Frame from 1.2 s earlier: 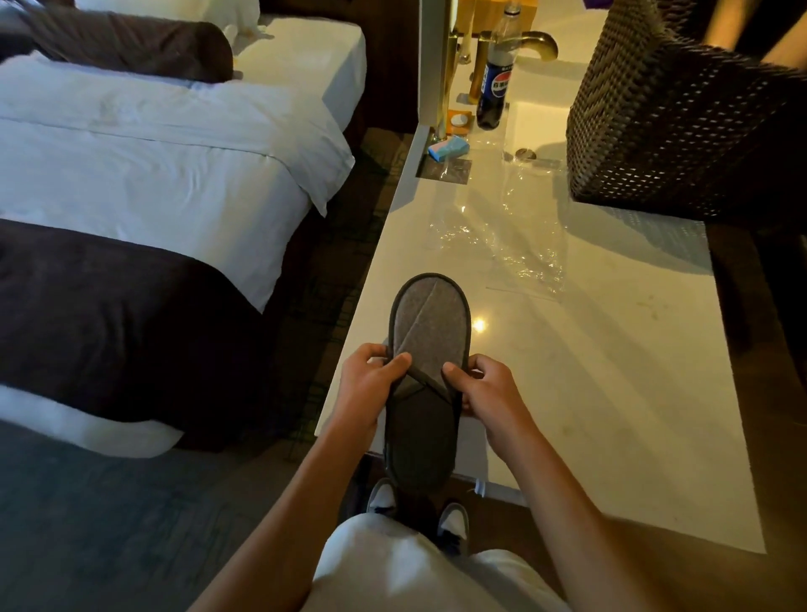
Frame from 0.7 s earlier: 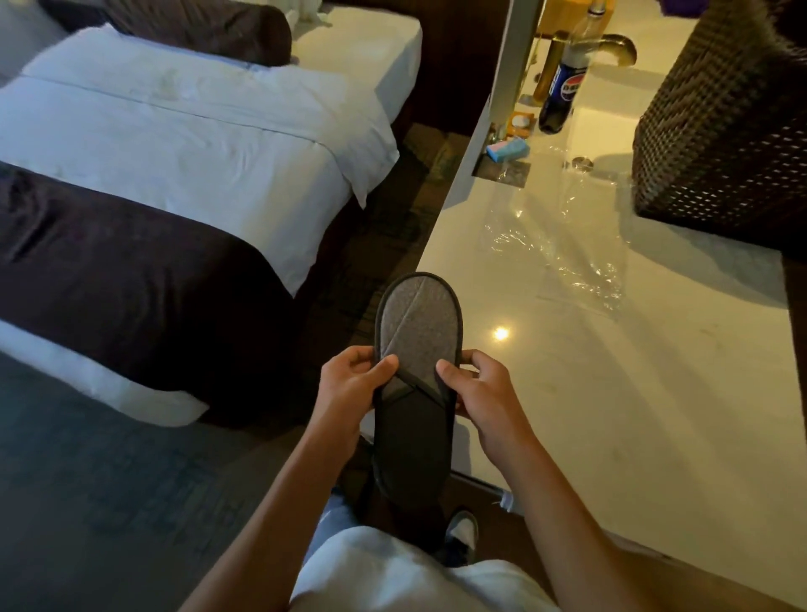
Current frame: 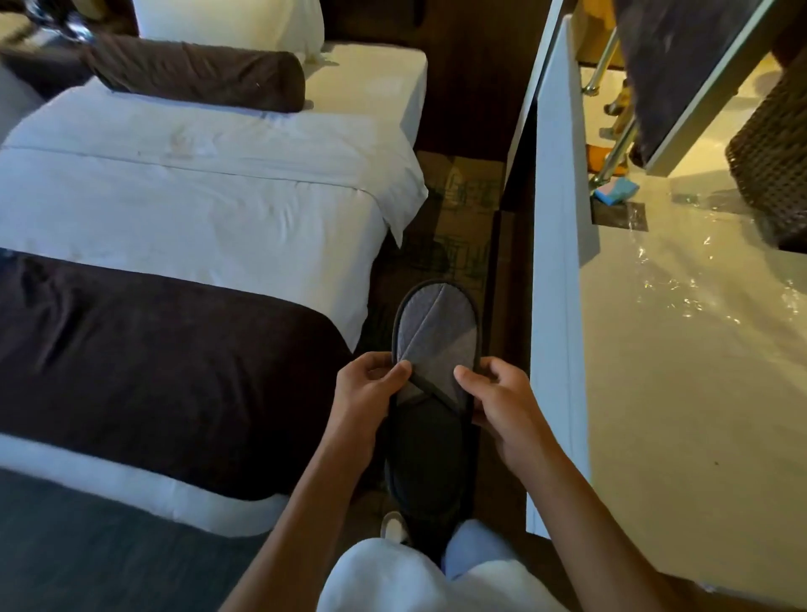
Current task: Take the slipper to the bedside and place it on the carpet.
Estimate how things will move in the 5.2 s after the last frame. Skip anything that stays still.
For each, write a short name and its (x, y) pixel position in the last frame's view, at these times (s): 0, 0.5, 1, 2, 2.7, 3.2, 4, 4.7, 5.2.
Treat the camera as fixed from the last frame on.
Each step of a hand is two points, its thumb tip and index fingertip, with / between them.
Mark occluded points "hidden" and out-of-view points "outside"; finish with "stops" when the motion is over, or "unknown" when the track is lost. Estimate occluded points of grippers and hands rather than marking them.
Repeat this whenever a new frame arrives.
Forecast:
gray slipper with creased top: (434, 397) (437, 285) (458, 183) (465, 91) (470, 129) (464, 219) (458, 259) stops
left hand: (410, 363)/(410, 360) (423, 257)/(418, 258) (447, 161)/(447, 166) (457, 75)/(456, 81) (463, 119)/(462, 122) (458, 212)/(458, 213) (454, 252)/(454, 251) stops
right hand: (453, 362)/(460, 358) (456, 255)/(460, 262) (475, 163)/(475, 167) (479, 75)/(478, 81) (480, 117)/(481, 128) (472, 212)/(473, 216) (461, 253)/(471, 250) (462, 250)/(461, 249) (462, 252)/(460, 253)

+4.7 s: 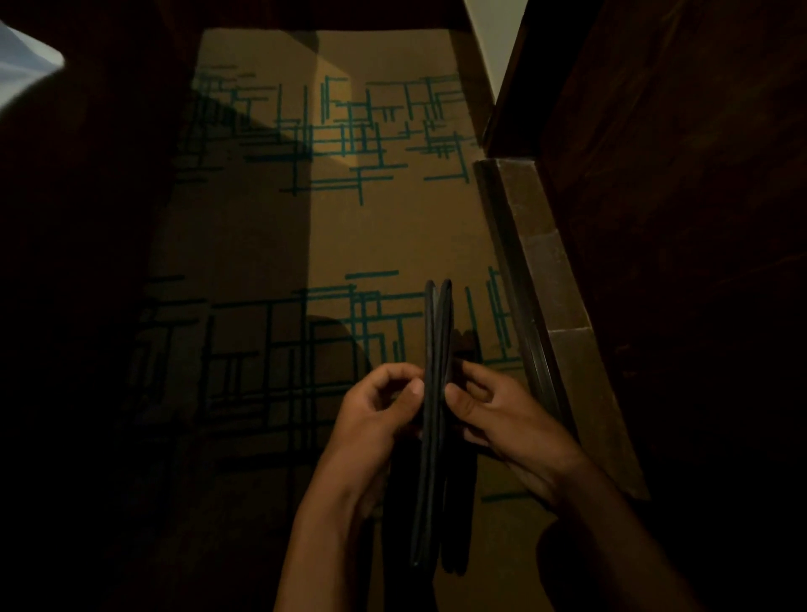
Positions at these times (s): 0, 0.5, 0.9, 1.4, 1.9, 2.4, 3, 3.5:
gray slipper with creased top: (427, 423) (430, 437) (432, 437) (429, 439) (387, 370) (393, 344) stops
gray slipper: (440, 423) (448, 442) (449, 439) (462, 443) (429, 455) (411, 434) (407, 420) (405, 420)
left hand: (430, 388)/(427, 380) (436, 407)/(415, 364) (437, 405)/(417, 365) (444, 407)/(417, 372) (368, 336)/(371, 317) (408, 318)/(399, 308) stops
right hand: (441, 386)/(429, 362) (448, 407)/(426, 380) (450, 408)/(425, 385) (462, 403)/(441, 385) (470, 459)/(470, 451) (433, 466)/(434, 466) (427, 453)/(417, 452) (428, 451)/(412, 469)

